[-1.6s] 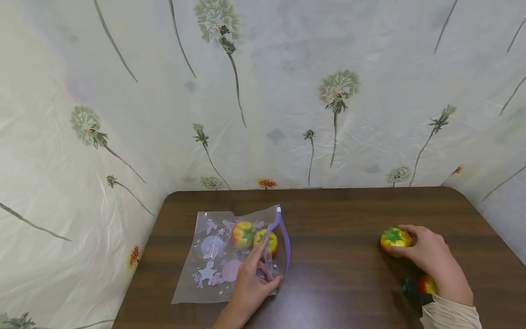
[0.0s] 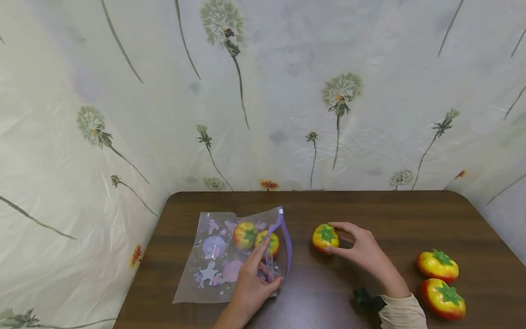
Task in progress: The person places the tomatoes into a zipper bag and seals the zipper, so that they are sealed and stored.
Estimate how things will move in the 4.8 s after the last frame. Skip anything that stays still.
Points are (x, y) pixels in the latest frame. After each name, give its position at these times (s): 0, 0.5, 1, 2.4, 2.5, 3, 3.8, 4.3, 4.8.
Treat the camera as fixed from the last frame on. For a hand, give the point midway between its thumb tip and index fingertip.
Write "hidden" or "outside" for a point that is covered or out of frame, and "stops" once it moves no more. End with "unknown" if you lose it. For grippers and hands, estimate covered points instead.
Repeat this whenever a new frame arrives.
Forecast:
yellow-red toy tomato: (325, 238) (309, 242) (297, 243) (280, 248) (279, 249) (276, 249) (264, 249) (260, 249) (257, 249)
right hand: (335, 234) (318, 238) (306, 240) (287, 245) (286, 246) (290, 245) (283, 249) (279, 249) (278, 251)

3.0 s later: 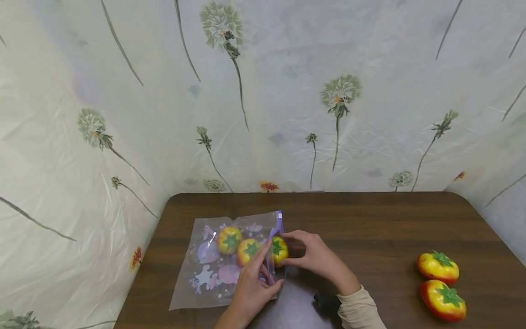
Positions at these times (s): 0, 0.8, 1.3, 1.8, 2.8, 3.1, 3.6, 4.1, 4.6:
yellow-red toy tomato: (276, 250) (264, 250) (260, 250) stops
right hand: (290, 247) (283, 251) (279, 251) (278, 252) (282, 248) (289, 247) (320, 245) (364, 245) (404, 250)

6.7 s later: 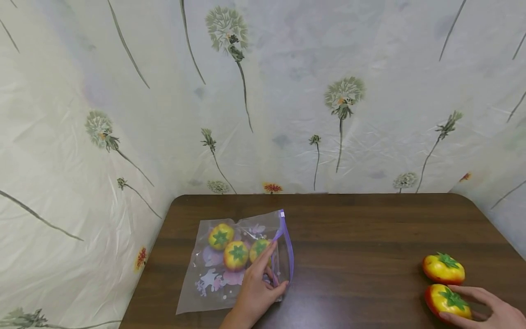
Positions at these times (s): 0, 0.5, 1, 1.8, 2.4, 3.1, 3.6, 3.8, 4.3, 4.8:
yellow-red toy tomato: (448, 304) (442, 303) (436, 301) (371, 276) (336, 262) (305, 254) (290, 254) (285, 256) (278, 256) (272, 255)

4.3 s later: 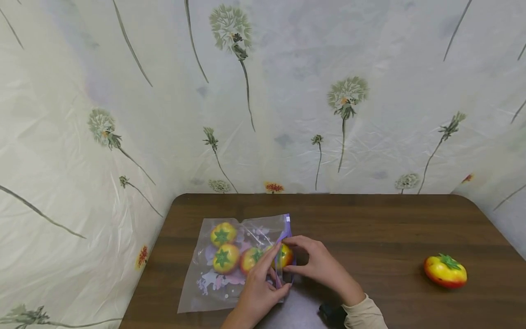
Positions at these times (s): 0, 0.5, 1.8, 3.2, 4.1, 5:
yellow-red toy tomato: (280, 256) (273, 255) (262, 251) stops
yellow-red toy tomato: (445, 271) (445, 271) (445, 271) (445, 271) (445, 270) (435, 263)
right hand: (293, 253) (292, 251) (288, 248) (371, 238) (453, 262) (441, 254)

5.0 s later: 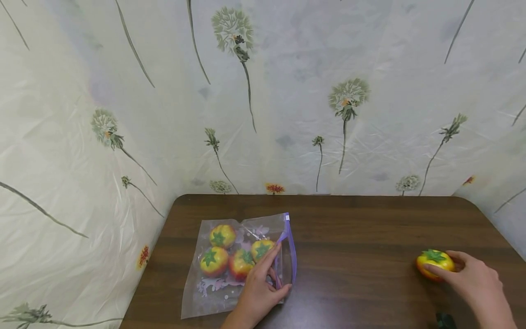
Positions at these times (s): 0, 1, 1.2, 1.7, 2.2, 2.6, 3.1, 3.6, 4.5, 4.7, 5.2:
yellow-red toy tomato: (436, 265) (373, 254) (360, 256) (329, 259) (307, 255) (293, 258) (285, 257) (284, 257) (270, 251) (268, 250) (266, 249)
right hand: (443, 256) (378, 247) (365, 249) (336, 251) (316, 248) (301, 251) (292, 253) (298, 253) (289, 250) stops

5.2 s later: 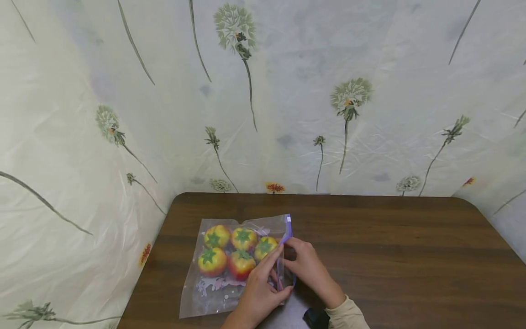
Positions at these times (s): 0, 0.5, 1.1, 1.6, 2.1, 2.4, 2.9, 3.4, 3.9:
clear zipper bag with purple seal: (238, 265) (238, 264) (238, 265) (238, 265) (238, 268) (236, 268) (250, 272) stops
left hand: (297, 263) (297, 263) (297, 262) (297, 257) (295, 254) (289, 258) (277, 242) (284, 216) (292, 217)
right hand: (287, 248) (286, 250) (288, 249) (294, 251) (308, 262) (308, 274) (306, 296) (297, 310) (300, 311)

